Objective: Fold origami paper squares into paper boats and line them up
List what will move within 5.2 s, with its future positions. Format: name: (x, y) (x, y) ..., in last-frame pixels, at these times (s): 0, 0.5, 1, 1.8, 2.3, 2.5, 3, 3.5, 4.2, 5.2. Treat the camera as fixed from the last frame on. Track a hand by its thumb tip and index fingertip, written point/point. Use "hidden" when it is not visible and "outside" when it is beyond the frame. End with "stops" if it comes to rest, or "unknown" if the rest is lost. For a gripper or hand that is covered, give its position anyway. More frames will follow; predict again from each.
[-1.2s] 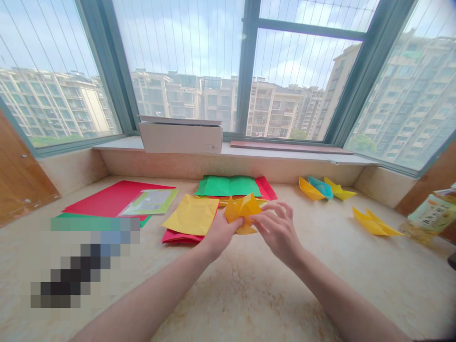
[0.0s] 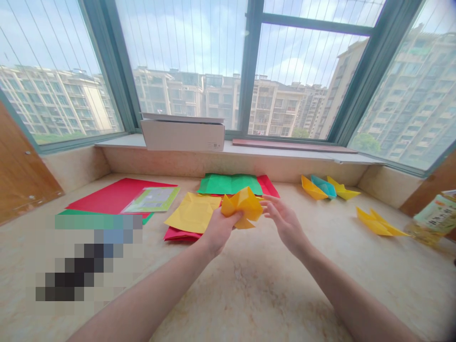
yellow origami paper boat: (242, 207) (242, 214) (248, 224) (249, 234) (252, 238) (253, 239) (255, 237) (254, 240) (252, 241) (255, 230)
left hand: (246, 211)/(244, 205) (250, 214)/(250, 213) (254, 218)/(254, 221) (248, 215)/(249, 217) (242, 215)/(242, 226) (242, 213)/(239, 229) (248, 211)/(249, 217) (249, 211)/(248, 215) stops
right hand: (268, 206)/(260, 199) (253, 220)/(251, 212) (254, 218)/(249, 219) (253, 227)/(255, 235) (252, 224)/(257, 236) (252, 225)/(259, 235) (254, 222)/(263, 232) (255, 226)/(263, 235) (254, 229)/(259, 236) (256, 219)/(254, 217)

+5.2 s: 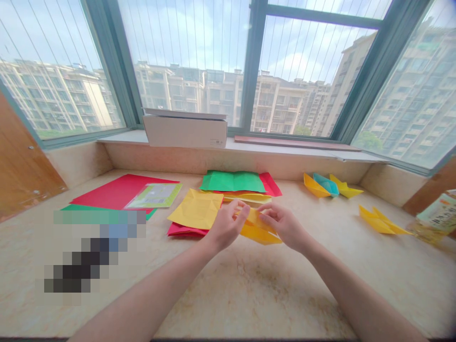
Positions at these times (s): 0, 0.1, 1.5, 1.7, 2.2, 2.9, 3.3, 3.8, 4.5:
yellow origami paper boat: (258, 226) (259, 226) (258, 218) (257, 220) (259, 218) (261, 214) stops
right hand: (259, 216)/(257, 214) (260, 215)/(257, 213) (265, 218)/(259, 215) (264, 218)/(258, 217) (267, 207)/(262, 216) (273, 202)/(264, 208) (274, 202)/(264, 205) (273, 202)/(264, 205) (272, 202)/(266, 209)

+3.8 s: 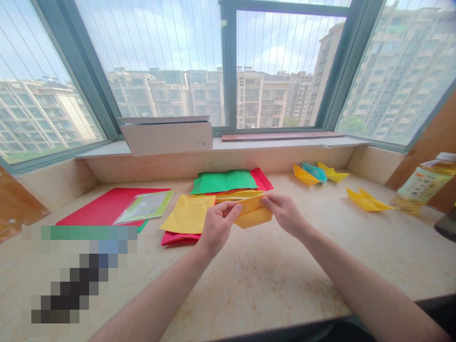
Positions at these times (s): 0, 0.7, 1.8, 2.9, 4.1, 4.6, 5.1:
left hand: (243, 206)/(245, 206) (241, 204)/(242, 202) (247, 214)/(246, 206) (250, 216)/(248, 215) (255, 213)/(256, 218) (257, 217)/(257, 224) (256, 216)/(259, 225)
right hand: (262, 198)/(254, 202) (261, 198)/(257, 205) (256, 211)/(252, 202) (255, 210)/(255, 198) (256, 205)/(249, 205) (259, 201)/(251, 205) (266, 194)/(260, 195)

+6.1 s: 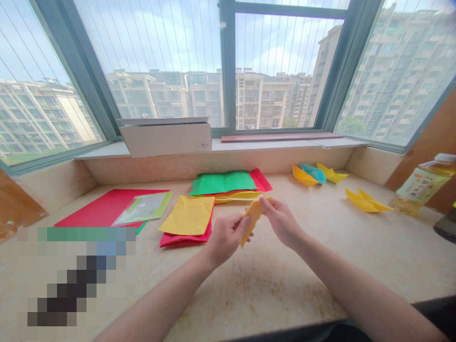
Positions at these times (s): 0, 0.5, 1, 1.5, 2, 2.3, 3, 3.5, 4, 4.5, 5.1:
yellow origami paper boat: (253, 217) (255, 220) (249, 216) (251, 218) (241, 204) (240, 204) (239, 209) (242, 211) (240, 212) (242, 214) (239, 211)
left hand: (253, 218)/(253, 230) (255, 216)/(256, 230) (248, 211)/(253, 218) (256, 218)/(254, 213) (242, 206)/(241, 206) (243, 208)/(244, 206) (247, 213)/(251, 214) (246, 215)/(251, 213) (246, 216)/(247, 218) (247, 217)/(246, 218) (248, 217)/(246, 213)
right hand: (259, 201)/(253, 209) (262, 198)/(258, 212) (255, 205)/(253, 193) (252, 208)/(255, 205) (254, 210)/(252, 207) (253, 211)/(251, 212) (253, 213)/(251, 213) stops

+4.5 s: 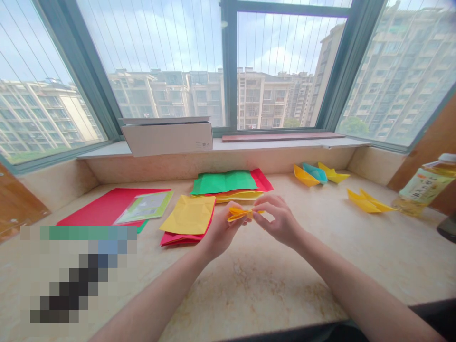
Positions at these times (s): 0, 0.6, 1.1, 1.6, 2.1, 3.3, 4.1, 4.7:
yellow origami paper boat: (242, 214) (240, 211) (237, 204) (236, 204) (240, 200) (241, 205) (241, 204) (250, 206)
left hand: (248, 216)/(247, 217) (248, 216)/(247, 212) (241, 206)/(239, 205) (249, 214)/(232, 192) (242, 211)/(228, 190) (244, 216)/(247, 222) (240, 213)/(246, 218) (251, 220)/(256, 213)
right hand: (254, 215)/(253, 215) (253, 215)/(251, 215) (253, 216)/(247, 209) (252, 216)/(245, 210) (251, 220)/(241, 213) (254, 220)/(241, 214) (250, 224)/(238, 215) (251, 212)/(256, 192)

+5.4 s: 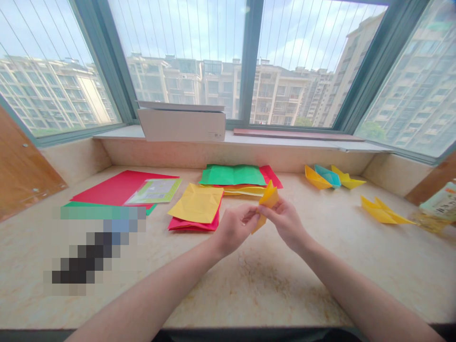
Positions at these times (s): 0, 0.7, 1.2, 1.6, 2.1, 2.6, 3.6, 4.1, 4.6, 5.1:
yellow origami paper boat: (266, 204) (262, 210) (260, 212) (260, 213) (265, 208) (262, 209) (254, 202) (257, 202) (263, 205) (263, 214)
left hand: (262, 217)/(267, 210) (260, 214)/(262, 220) (258, 210)/(257, 212) (258, 210)/(258, 211) (261, 214)/(263, 218) (265, 211)/(263, 203) (262, 212)/(251, 204) (263, 220)/(258, 199) (259, 216)/(263, 200) (255, 214)/(259, 219)
right hand: (259, 207)/(260, 202) (261, 207)/(256, 211) (262, 206)/(255, 208) (265, 203)/(260, 202) (270, 198)/(266, 200) (266, 198)/(263, 192) (258, 210)/(259, 208) (263, 204)/(257, 206) (262, 204)/(257, 206) (257, 209)/(255, 213)

